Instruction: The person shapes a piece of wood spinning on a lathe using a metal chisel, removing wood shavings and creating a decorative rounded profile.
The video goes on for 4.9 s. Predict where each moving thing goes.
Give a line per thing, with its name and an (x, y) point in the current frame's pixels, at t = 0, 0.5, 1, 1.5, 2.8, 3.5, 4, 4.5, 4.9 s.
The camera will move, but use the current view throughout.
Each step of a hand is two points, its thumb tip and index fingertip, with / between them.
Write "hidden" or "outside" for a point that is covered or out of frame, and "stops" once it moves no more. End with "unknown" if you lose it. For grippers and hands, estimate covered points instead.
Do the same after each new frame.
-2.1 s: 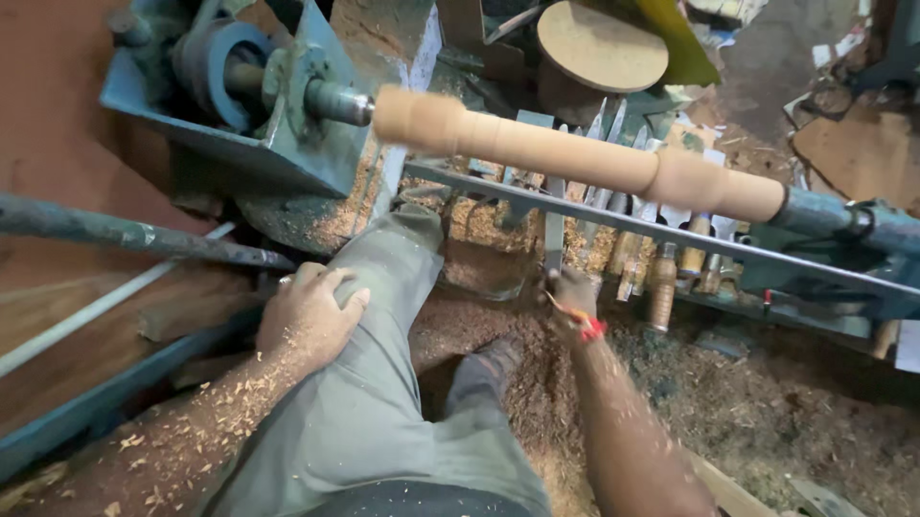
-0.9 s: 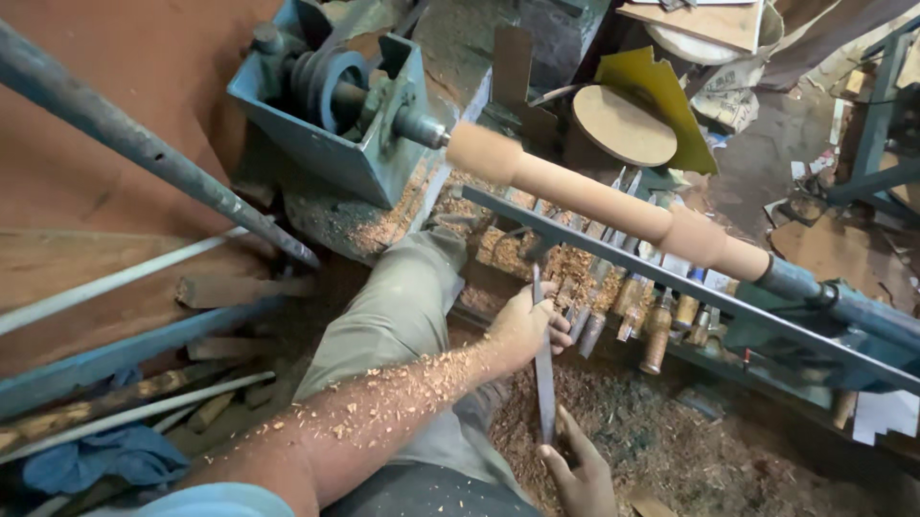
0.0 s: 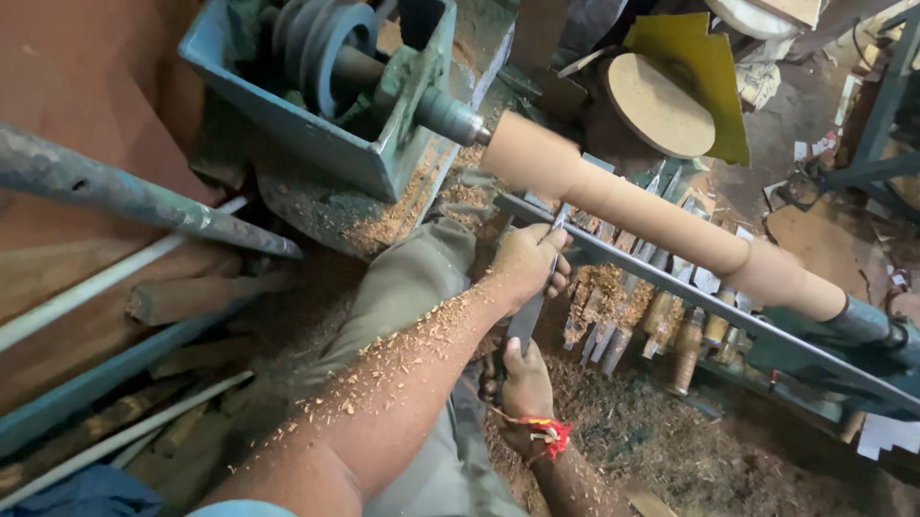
flat metal chisel: (529, 306) (529, 301) (528, 302) (527, 302) (529, 307) (541, 309) (548, 307) stops
right hand: (512, 335)/(500, 346) (508, 329)/(496, 339) (511, 327)/(496, 339) (506, 327)/(493, 336) (506, 331)/(489, 339) (519, 339)/(509, 351) (526, 344)/(519, 354) (541, 347)/(530, 355) (538, 345)/(528, 352)

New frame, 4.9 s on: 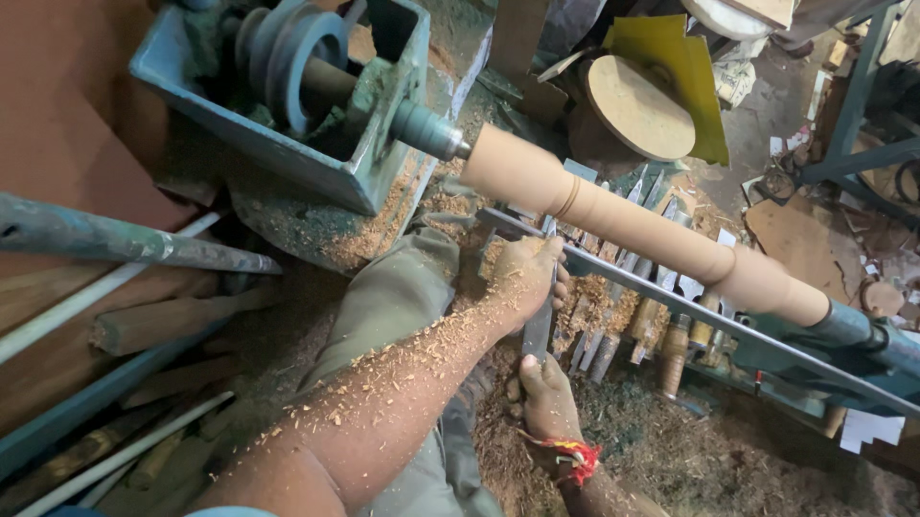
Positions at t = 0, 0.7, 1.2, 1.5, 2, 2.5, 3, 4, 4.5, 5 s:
flat metal chisel: (539, 316) (537, 316) (541, 317) (539, 316) (540, 314) (542, 314) (539, 314) (535, 314) (530, 316) (514, 309)
right hand: (526, 357)/(517, 364) (521, 355)/(511, 360) (529, 357)/(522, 365) (523, 357)/(514, 365) (525, 354)/(522, 370) (528, 357)/(523, 364) (526, 353)/(524, 368) (518, 351)/(504, 355) (511, 356)/(506, 365) (490, 343)/(481, 356)

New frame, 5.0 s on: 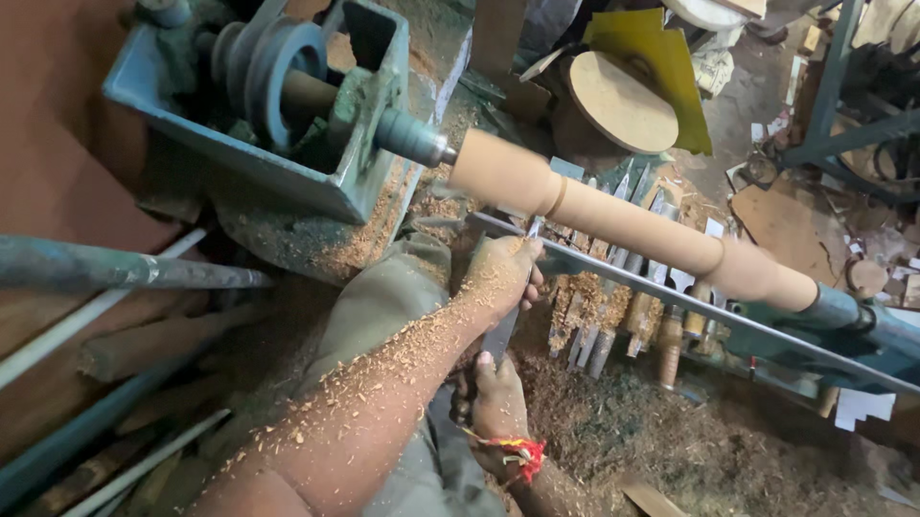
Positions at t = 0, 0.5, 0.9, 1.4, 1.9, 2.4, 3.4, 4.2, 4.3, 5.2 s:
flat metal chisel: (506, 316) (489, 312) (483, 315) (480, 316) (483, 316) (480, 316) (488, 314) (561, 312) (563, 312) (569, 309)
left hand: (537, 243)/(542, 266) (533, 241)/(537, 262) (537, 243)/(539, 262) (539, 244)/(539, 261) (536, 245)/(538, 263) (537, 243)/(536, 262) (540, 242)/(538, 260) (560, 250)/(557, 268) stops
right hand: (484, 352)/(476, 365) (450, 322)/(435, 329) (444, 177)/(453, 182) (451, 191)/(462, 185) (451, 195)/(467, 186) (444, 193)/(470, 181) (468, 196)/(457, 184) (564, 363)/(561, 349) (566, 362)/(562, 345) (573, 357)/(569, 342)

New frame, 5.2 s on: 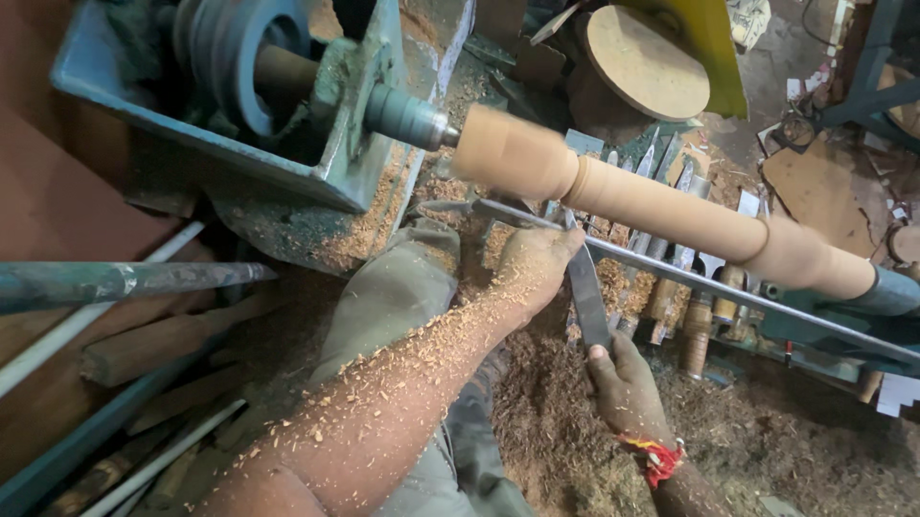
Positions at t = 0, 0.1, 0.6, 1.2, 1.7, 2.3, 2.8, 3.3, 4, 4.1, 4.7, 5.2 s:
flat metal chisel: (588, 299) (591, 300) (582, 309) (582, 301) (573, 306) (569, 306) (564, 306) (557, 309) (550, 305) (549, 308) (548, 310) (613, 339)
left hand: (579, 232)/(575, 251) (577, 231)/(574, 251) (578, 240)/(568, 259) (574, 233)/(563, 258) (576, 235)/(568, 256) (574, 232)/(566, 256) (573, 233)/(564, 257) (572, 233)/(560, 254) (567, 232)/(558, 247) (565, 234)/(557, 247) (561, 241)/(553, 253) (596, 291)/(614, 309)
right hand: (593, 350)/(588, 332) (597, 347)/(590, 336) (587, 360)/(580, 342) (586, 350)/(578, 332) (570, 354)/(564, 347) (565, 354)/(560, 344) (559, 353)/(554, 356) (543, 353)/(539, 346) (536, 351)/(532, 347) (536, 352)/(531, 349) (534, 358)/(529, 356) (595, 318)/(597, 320)

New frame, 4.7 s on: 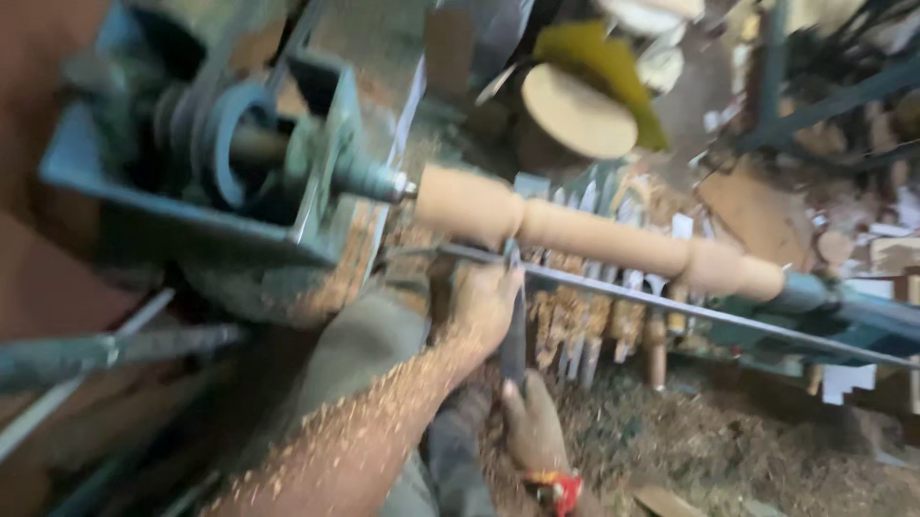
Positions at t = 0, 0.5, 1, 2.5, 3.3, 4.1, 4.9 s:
flat metal chisel: (515, 337) (578, 359) (542, 345) (521, 338) (517, 335) (504, 341) (492, 339)
left hand: (518, 273)/(513, 284) (554, 316)/(573, 331) (541, 277)/(547, 295) (538, 268)/(546, 280) (537, 267)/(544, 277) (534, 268)/(541, 277) (532, 266)/(536, 279)
right hand: (506, 385)/(502, 384) (562, 341)/(565, 343) (546, 371)/(539, 372) (506, 368)/(492, 380) (502, 366)/(489, 382) (485, 362)/(465, 364) (449, 221)/(433, 213)

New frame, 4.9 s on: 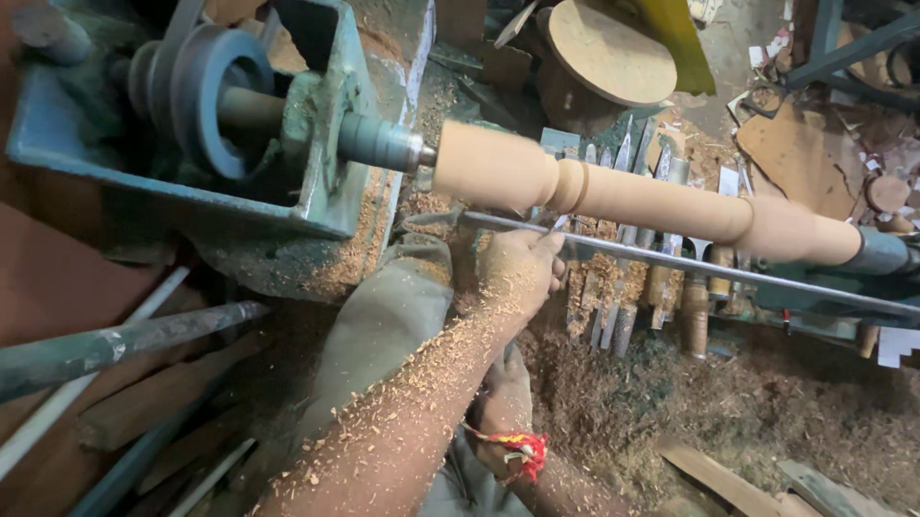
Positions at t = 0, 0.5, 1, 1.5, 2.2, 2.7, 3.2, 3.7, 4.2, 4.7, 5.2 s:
right hand: (462, 189)/(444, 181) (470, 187)/(463, 179) (457, 189)/(453, 181) (465, 188)/(456, 187) (469, 192)/(460, 191) (465, 189)/(449, 183) (454, 187)/(449, 178) (453, 189)/(452, 179) stops

